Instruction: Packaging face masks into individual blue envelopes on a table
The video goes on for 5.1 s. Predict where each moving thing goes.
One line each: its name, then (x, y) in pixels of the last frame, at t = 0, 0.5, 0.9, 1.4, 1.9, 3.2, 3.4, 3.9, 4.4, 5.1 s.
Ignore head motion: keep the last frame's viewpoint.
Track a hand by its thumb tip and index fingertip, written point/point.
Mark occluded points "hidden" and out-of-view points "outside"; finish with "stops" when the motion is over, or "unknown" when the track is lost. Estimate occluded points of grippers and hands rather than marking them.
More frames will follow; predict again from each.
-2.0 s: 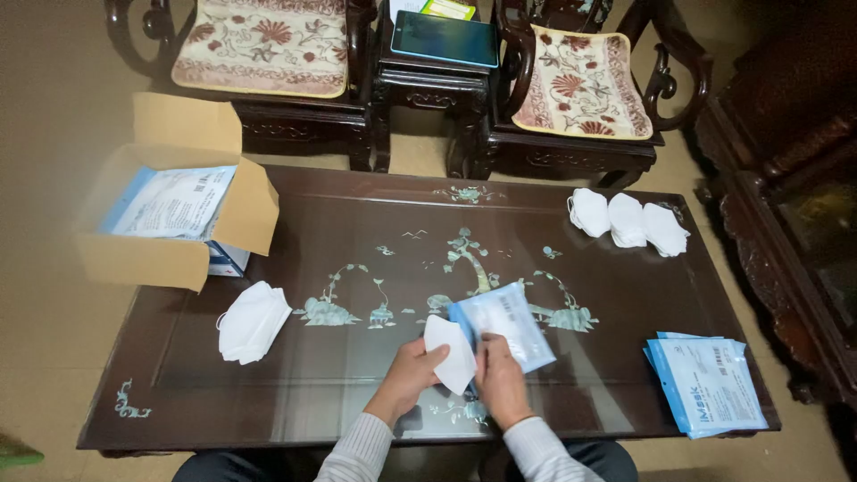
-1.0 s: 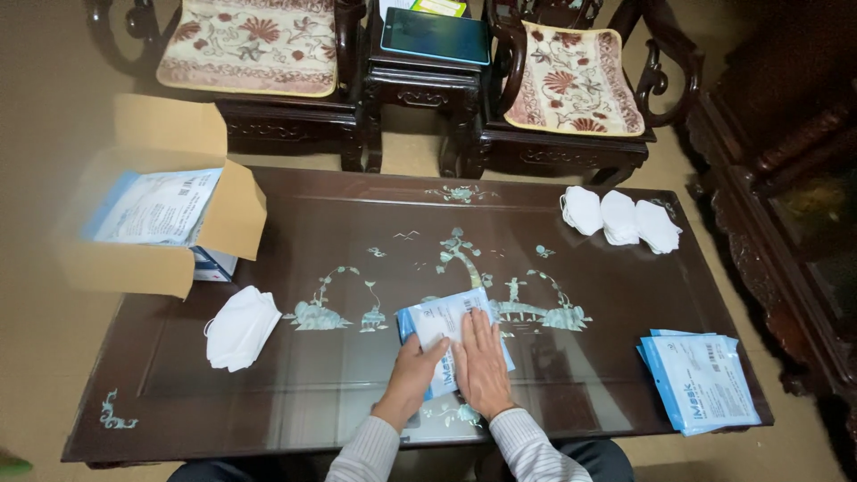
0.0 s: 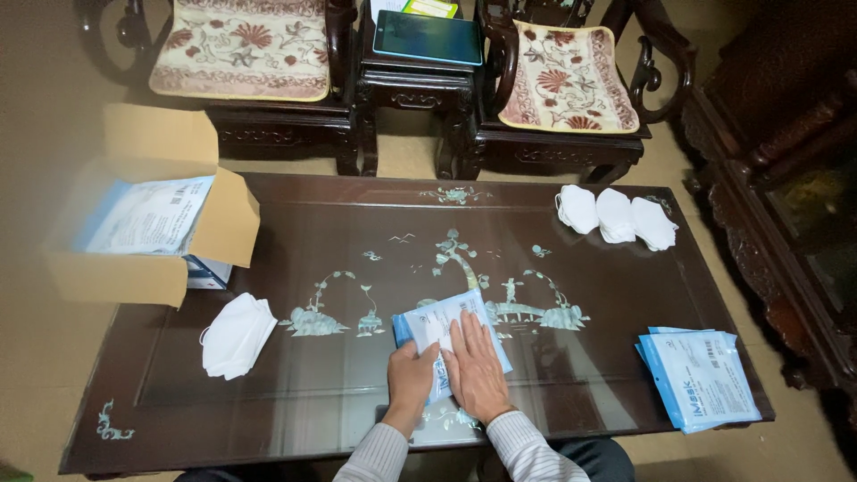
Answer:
blue mask envelope: (451, 343) (449, 343) (522, 337) (575, 340) stops
white face mask: hidden hidden hidden (241, 328) (238, 329) (412, 328) (414, 329) (413, 332) (409, 357) (411, 354)
left hand: (435, 346)/(432, 360) (414, 341)/(401, 332) (381, 346)/(382, 337) (237, 339)/(203, 330) (235, 346)/(189, 324) (407, 341)/(407, 343) (408, 337)/(405, 342) (411, 349)/(412, 344) (364, 326)/(400, 328) (404, 345)/(407, 339)
right hand: (446, 354)/(452, 320) (434, 355)/(447, 320) (509, 344)/(518, 317) (564, 343)/(569, 323) (561, 345)/(568, 322) (423, 332)/(419, 344) (423, 338)/(425, 346) (421, 347)/(419, 346) (426, 351)/(426, 343) (529, 347)/(553, 334)

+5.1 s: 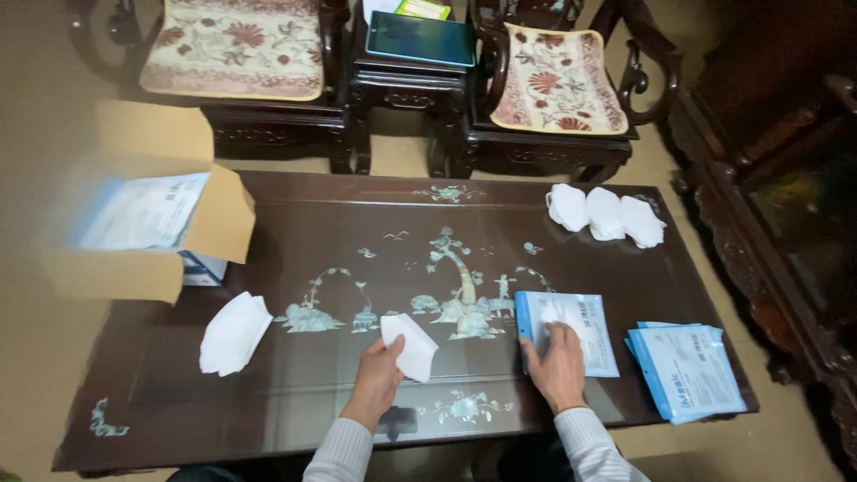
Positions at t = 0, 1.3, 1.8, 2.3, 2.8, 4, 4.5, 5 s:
blue mask envelope: (566, 333) (442, 339) (445, 334) (446, 334) (444, 338) (555, 329) stops
white face mask: hidden hidden hidden hidden hidden (214, 321) (215, 325) (315, 320)
left hand: (402, 337)/(406, 333) (400, 322)/(421, 321) (435, 336)/(432, 335) (429, 337)/(429, 347) (423, 335)/(413, 356) (239, 333)/(225, 326) (216, 346)/(175, 322) (300, 330)/(295, 327)
right hand: (524, 339)/(547, 326) (447, 336)/(459, 305) (447, 341)/(454, 308) (441, 342)/(449, 309) (434, 344)/(443, 311) (547, 328)/(555, 308) (545, 332)/(554, 308) (549, 333)/(578, 315)

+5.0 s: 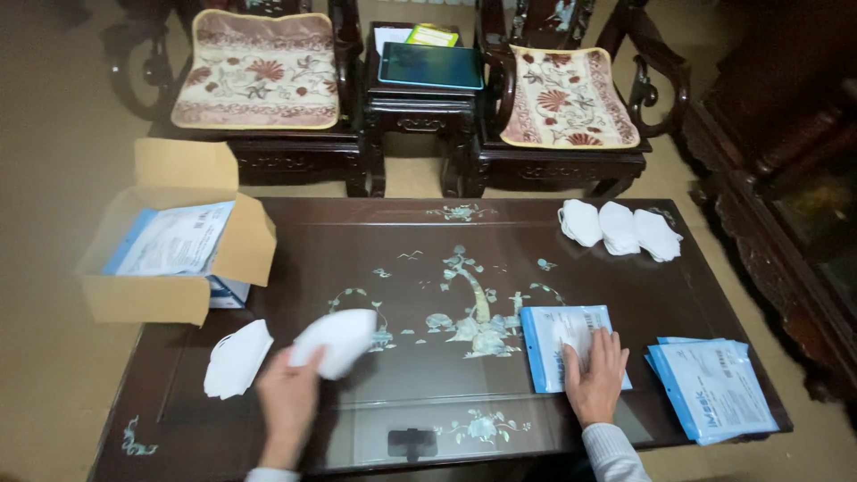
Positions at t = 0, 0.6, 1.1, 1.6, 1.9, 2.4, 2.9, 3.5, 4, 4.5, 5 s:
blue mask envelope: (574, 348) (571, 348) (571, 348) (571, 348) (571, 348) (572, 348) (512, 347) (455, 358) stops
white face mask: (335, 341) (420, 340) (422, 338) (419, 363) (417, 358) (422, 359) (447, 370) (419, 363) hidden hidden hidden
left hand: (320, 352)/(316, 349) (419, 357)/(423, 359) (418, 359)/(423, 357) (368, 339)/(414, 338) (414, 353)/(418, 351) (418, 357)/(420, 349) (441, 365)/(449, 364) (407, 345)/(425, 345) (448, 355)/(446, 346) (438, 355)/(440, 350) (434, 356)/(437, 362)
right hand: (567, 352)/(596, 332) (431, 342)/(429, 362) (432, 356)/(429, 359) (436, 356)/(439, 350) (447, 347)/(450, 343) (533, 352)/(550, 340) (490, 361)/(495, 355) (458, 351)/(471, 321) (458, 359)/(465, 325) (453, 361)/(460, 326) (449, 364)/(452, 329)

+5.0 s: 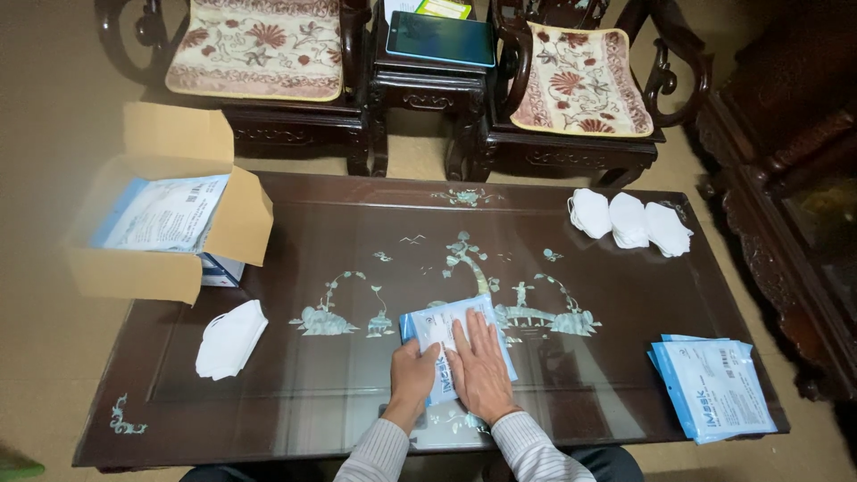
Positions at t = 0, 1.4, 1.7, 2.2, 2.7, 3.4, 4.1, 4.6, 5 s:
blue mask envelope: (458, 348) (560, 340) stops
white face mask: hidden (233, 326) (232, 333) (233, 334) (234, 334) (233, 335) (399, 348) (421, 327) (423, 325)
left hand: (436, 345)/(438, 352) (245, 335)/(231, 327) (228, 356)/(198, 345) (227, 357)/(202, 346) (229, 355)/(198, 342) (231, 355)/(191, 343) (380, 350)/(378, 354) (412, 342)/(417, 344) (415, 351)/(421, 348)
right hand: (450, 354)/(455, 319) (552, 341)/(561, 315) (550, 339)/(561, 316) (548, 344)/(559, 318) (547, 345)/(560, 319) (549, 343)/(560, 319) (467, 325)/(440, 336) (430, 346)/(427, 349) (431, 347)/(427, 350)

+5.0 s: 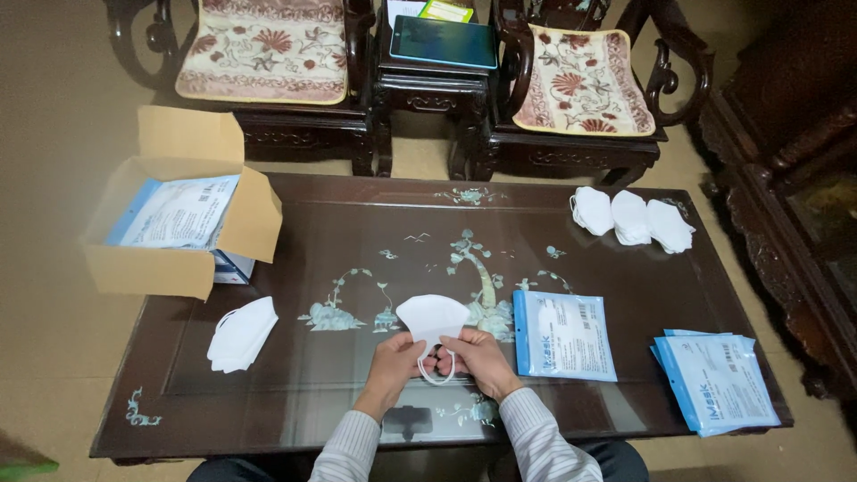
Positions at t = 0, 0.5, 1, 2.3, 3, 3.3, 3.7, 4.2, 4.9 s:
blue mask envelope: (564, 336) (564, 336) (566, 334) (460, 343) (462, 338) (462, 337) (461, 338) (461, 342) (578, 334)
white face mask: (433, 319) (430, 347) (430, 341) (424, 344) hidden hidden hidden hidden hidden
left hand: (426, 343)/(431, 341) (383, 317)/(428, 320) (423, 333)/(425, 329) (406, 323)/(427, 331) (452, 336)/(453, 333) (445, 337)/(448, 332) (445, 336)/(450, 333) (430, 338)/(428, 348) (376, 332)/(378, 324)
right hand: (440, 339)/(436, 342) (445, 340)/(448, 333) (524, 323)/(544, 309) (453, 344)/(463, 326) (462, 344)/(469, 309) (460, 345)/(467, 310) (455, 349)/(458, 313) (446, 349)/(456, 315) (564, 338)/(576, 313)

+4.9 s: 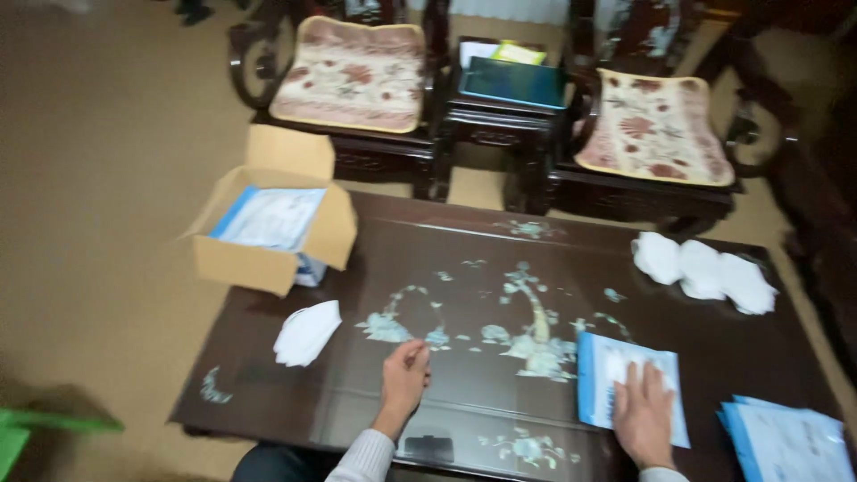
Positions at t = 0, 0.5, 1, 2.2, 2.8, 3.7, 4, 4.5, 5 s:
blue mask envelope: (632, 387) (629, 387) (630, 388) (630, 388) (630, 388) (630, 388) (630, 389) (602, 382) (515, 372)
white face mask: (308, 332) (309, 329) (310, 329) (474, 349) (476, 361) (473, 367) stops
left hand: (426, 352)/(427, 345) (299, 346)/(278, 328) (299, 345)/(285, 336) (475, 364)/(476, 365) (470, 370)/(473, 364) (470, 359)/(472, 356) (469, 361)/(473, 355) (475, 366)/(480, 360) (476, 369)/(458, 379)
right hand: (616, 389)/(631, 364) (616, 384)/(630, 363) (616, 385)/(632, 364) (486, 362)/(485, 364) (495, 374)/(483, 367) (566, 360)/(577, 352) (581, 380)/(609, 372) (574, 385)/(577, 384) (491, 383)/(494, 376)

